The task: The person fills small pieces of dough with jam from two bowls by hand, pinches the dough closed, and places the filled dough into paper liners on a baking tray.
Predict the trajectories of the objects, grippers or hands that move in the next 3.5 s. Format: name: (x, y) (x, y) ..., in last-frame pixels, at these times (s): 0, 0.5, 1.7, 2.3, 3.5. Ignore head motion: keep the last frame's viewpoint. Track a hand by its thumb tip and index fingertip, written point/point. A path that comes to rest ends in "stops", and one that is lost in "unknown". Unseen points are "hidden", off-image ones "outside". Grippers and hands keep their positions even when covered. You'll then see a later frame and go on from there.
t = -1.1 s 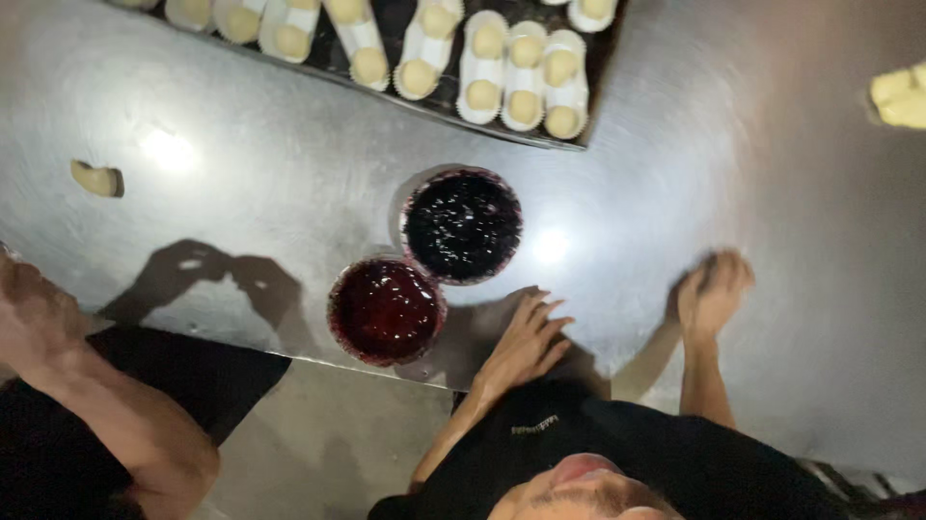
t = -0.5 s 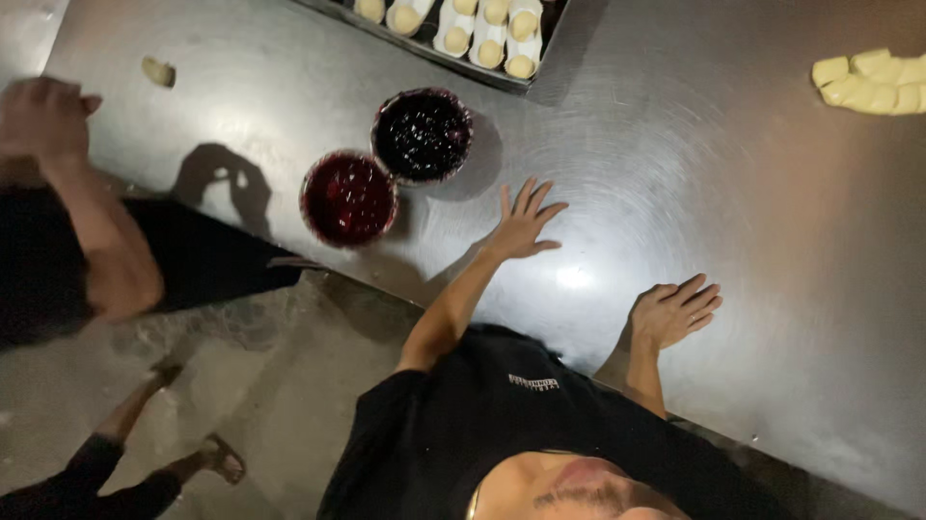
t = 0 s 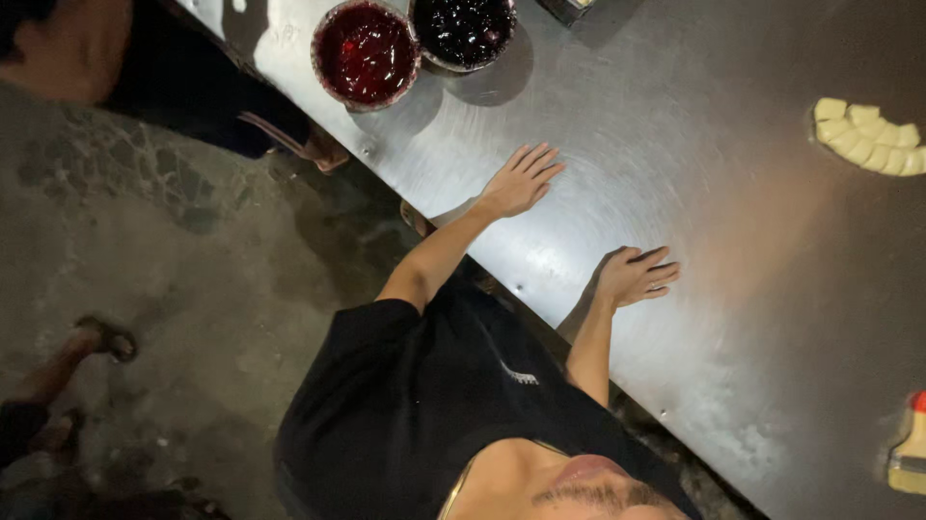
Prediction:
bowl of red jam: (365, 55) (365, 55) (365, 55) (365, 54) outside
bowl of dark purple jam: (462, 25) (462, 25) (462, 25) (461, 17) outside
left hand: (553, 188)/(567, 160) (523, 216)/(537, 191) (348, 125)/(347, 111) (290, 2)/outside outside
right hand: (642, 248)/(676, 248) (616, 267)/(641, 252) (643, 177)/(645, 170) (488, 43)/(489, 51) (498, 31)/(493, 31)

